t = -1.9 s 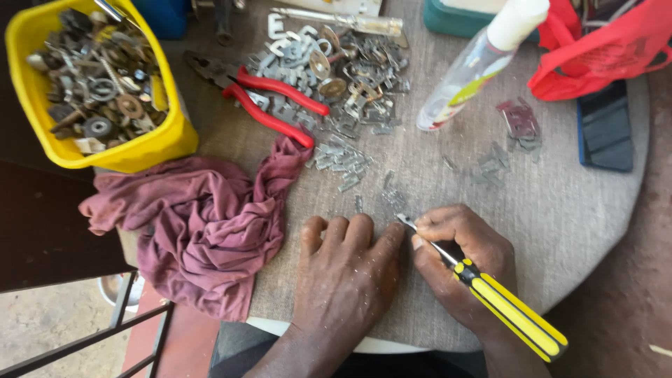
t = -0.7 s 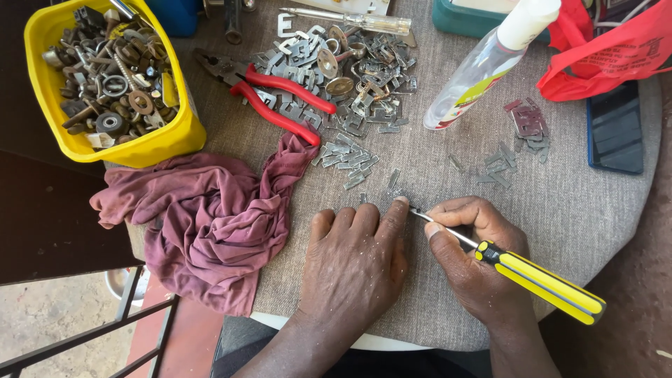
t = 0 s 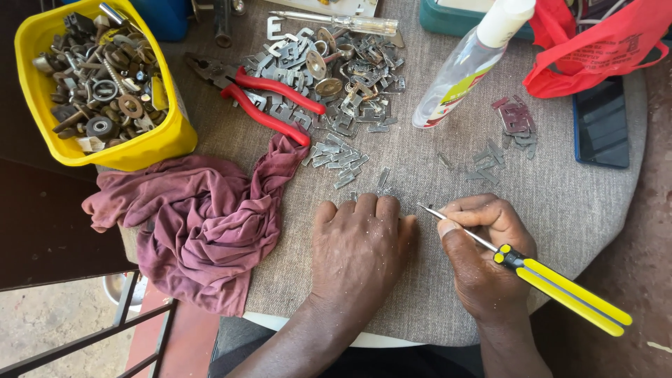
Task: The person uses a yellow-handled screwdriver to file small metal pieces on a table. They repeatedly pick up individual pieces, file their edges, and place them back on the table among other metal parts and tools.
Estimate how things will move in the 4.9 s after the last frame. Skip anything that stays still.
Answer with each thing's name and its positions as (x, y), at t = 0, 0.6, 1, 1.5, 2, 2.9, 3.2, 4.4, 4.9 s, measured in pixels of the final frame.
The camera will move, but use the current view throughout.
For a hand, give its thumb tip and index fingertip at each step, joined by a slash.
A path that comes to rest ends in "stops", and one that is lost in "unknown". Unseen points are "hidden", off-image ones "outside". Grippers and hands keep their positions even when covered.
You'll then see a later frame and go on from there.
yellow-handled screwdriver: (525, 268) (482, 280) (461, 274) (464, 271) (466, 274) (513, 278) (515, 277) (518, 271) (516, 270)
left hand: (413, 214)/(388, 221) (390, 243)/(395, 224) (391, 242)/(393, 225) (389, 238)/(388, 233) (392, 242)/(394, 221) (397, 213)/(385, 227) (396, 216)/(386, 224) (414, 233)/(403, 198) (413, 223)/(401, 189)
right hand: (446, 221)/(453, 222) (417, 233)/(423, 232) (409, 228)/(415, 224) (409, 224)/(416, 222) (411, 229)/(416, 226) (446, 222)/(454, 222) stops

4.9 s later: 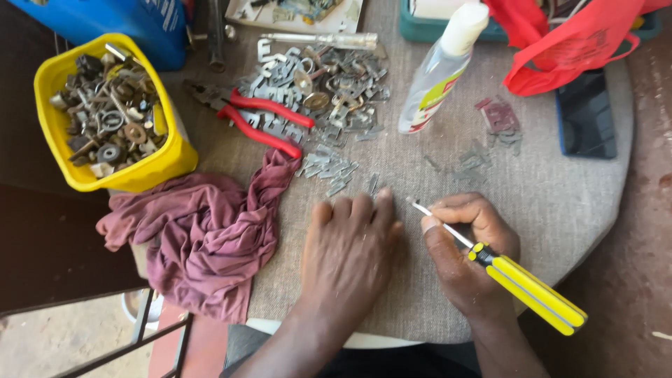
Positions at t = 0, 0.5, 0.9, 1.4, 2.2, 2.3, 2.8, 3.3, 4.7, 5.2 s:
yellow-handled screwdriver: (496, 266) (500, 263) (502, 261) (505, 261) (505, 257) (506, 260) (482, 271) (464, 279) (490, 268) (496, 265)
left hand: (397, 226)/(385, 194) (369, 229)/(361, 237) (368, 227)/(364, 229) (365, 238)/(377, 207) (389, 213)/(385, 180) (388, 221)/(385, 183) (375, 217)/(367, 231) (367, 247)/(378, 226) (382, 217)/(375, 221) (367, 236)/(392, 206)
right hand: (430, 219)/(437, 221) (430, 220)/(436, 219) (433, 220)/(440, 220) (437, 216)/(443, 220) (433, 215)/(438, 218) (436, 218)/(442, 220) (416, 230)/(423, 230) (403, 236)/(411, 236) (429, 219)/(438, 215) (431, 217)/(439, 215)

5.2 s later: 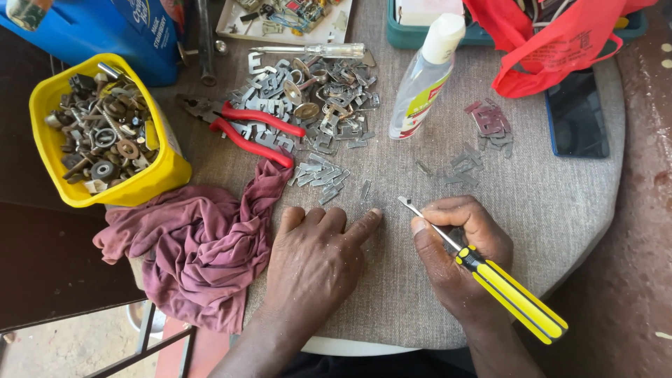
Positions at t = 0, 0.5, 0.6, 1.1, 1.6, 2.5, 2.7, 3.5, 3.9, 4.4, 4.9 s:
yellow-handled screwdriver: (482, 269) (485, 267) (486, 265) (501, 277) (552, 309) (525, 286) (497, 281) (457, 294) (447, 289) (448, 283) (445, 270)
small flat metal piece: (364, 191) (364, 191) (364, 191) (364, 191) hidden hidden hidden (372, 219) stops
left hand: (355, 243)/(379, 213) (362, 258)/(370, 213) (371, 232)/(381, 191) (365, 234)/(356, 237) (411, 213)/(408, 226) (357, 200)/(362, 190) (376, 232)/(373, 231) (370, 256)/(373, 232) (371, 251)/(371, 231) (370, 248)/(370, 233) (368, 246)/(368, 235)
right hand: (417, 223)/(425, 221) (421, 223)/(427, 223) (421, 221)/(428, 219) (436, 221)/(443, 221) (498, 230)/(512, 235) (462, 222)/(476, 222) (432, 229)/(440, 231) (396, 250)/(404, 250) (392, 247)/(398, 245) (390, 242)/(395, 240) (389, 234)/(394, 230)

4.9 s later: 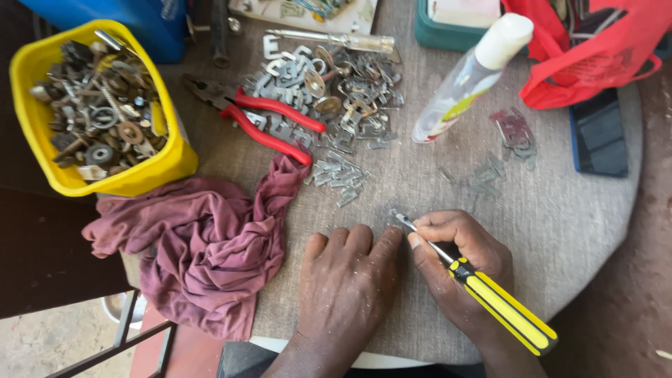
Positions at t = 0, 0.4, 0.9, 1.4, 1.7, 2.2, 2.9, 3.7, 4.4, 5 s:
yellow-handled screwdriver: (475, 280) (471, 277) (486, 294) (480, 299) (484, 300) (464, 281) (503, 288) (482, 303) (476, 300) (485, 296)
small flat metal piece: (396, 217) (393, 217) (395, 220) (397, 221) (395, 220) (395, 220) (392, 224) stops
left hand: (391, 249)/(391, 238) (391, 246)/(390, 239) (389, 251)/(394, 236) (390, 249)/(393, 237) (390, 252)/(394, 234) (389, 253)/(389, 248) (384, 236)/(388, 241) (378, 230)/(378, 237) (382, 221)/(371, 235) (381, 223)/(369, 234)
right hand: (414, 238)/(420, 235) (412, 236)/(419, 235) (419, 250)/(426, 247) (420, 250)/(426, 251) (419, 249)/(425, 253) (411, 235)/(414, 237) (430, 243)/(439, 241) (418, 253)/(428, 254) (412, 251)/(421, 252) (415, 249)/(423, 249)

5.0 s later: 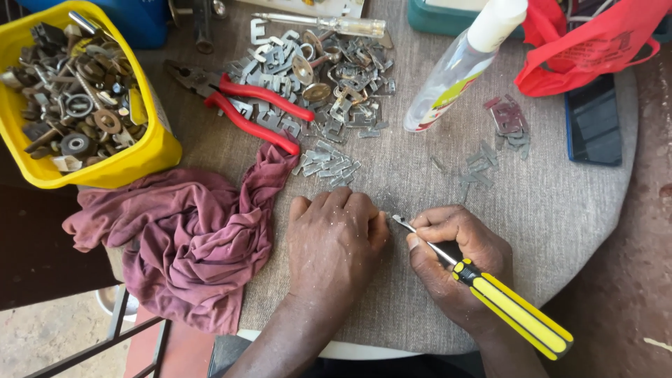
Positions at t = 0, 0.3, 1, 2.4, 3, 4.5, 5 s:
yellow-handled screwdriver: (481, 285) (472, 283) (482, 280) (508, 273) (484, 291) (478, 275) (472, 267)
left hand: (377, 212)/(365, 223) (378, 211)/(365, 224) (380, 212)/(372, 223) (376, 211)/(382, 216) (385, 222)/(375, 227) stops
right hand: (411, 238)/(419, 238) (408, 239)/(418, 237) (417, 236)/(424, 231) (428, 235)/(436, 236) (413, 251)/(423, 251) (411, 240)/(415, 242) (404, 231)/(409, 234)

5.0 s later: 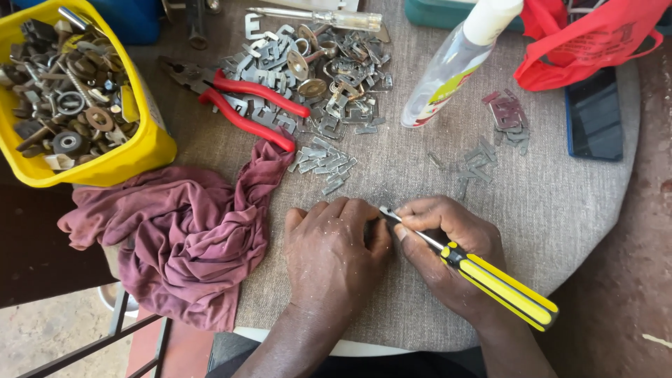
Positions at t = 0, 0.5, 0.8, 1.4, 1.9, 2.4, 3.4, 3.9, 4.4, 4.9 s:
yellow-handled screwdriver: (468, 266) (473, 271) (481, 282) (521, 288) (498, 281) (480, 291) (470, 293) (471, 280) (475, 274) (474, 282)
small flat metal piece: (381, 213) (384, 217) (389, 225) (389, 225) (389, 224) (385, 224) stops
left hand: (380, 222)/(371, 225) (385, 222)/(373, 227) (382, 223)/(374, 223) (379, 230)/(377, 230) (373, 236)/(374, 244) (381, 259)/(385, 237) (377, 259)/(382, 235) (376, 264)/(383, 238) (369, 255)/(380, 236) (375, 258)/(386, 236)
right hand: (400, 230)/(406, 233) (403, 235)/(410, 236) (412, 246)/(422, 248) (442, 230)/(451, 232) (423, 235)/(435, 237) (410, 250)/(421, 253) (402, 250)/(412, 251) (403, 241)/(407, 242) (403, 235)/(411, 237) (403, 244)/(409, 243)

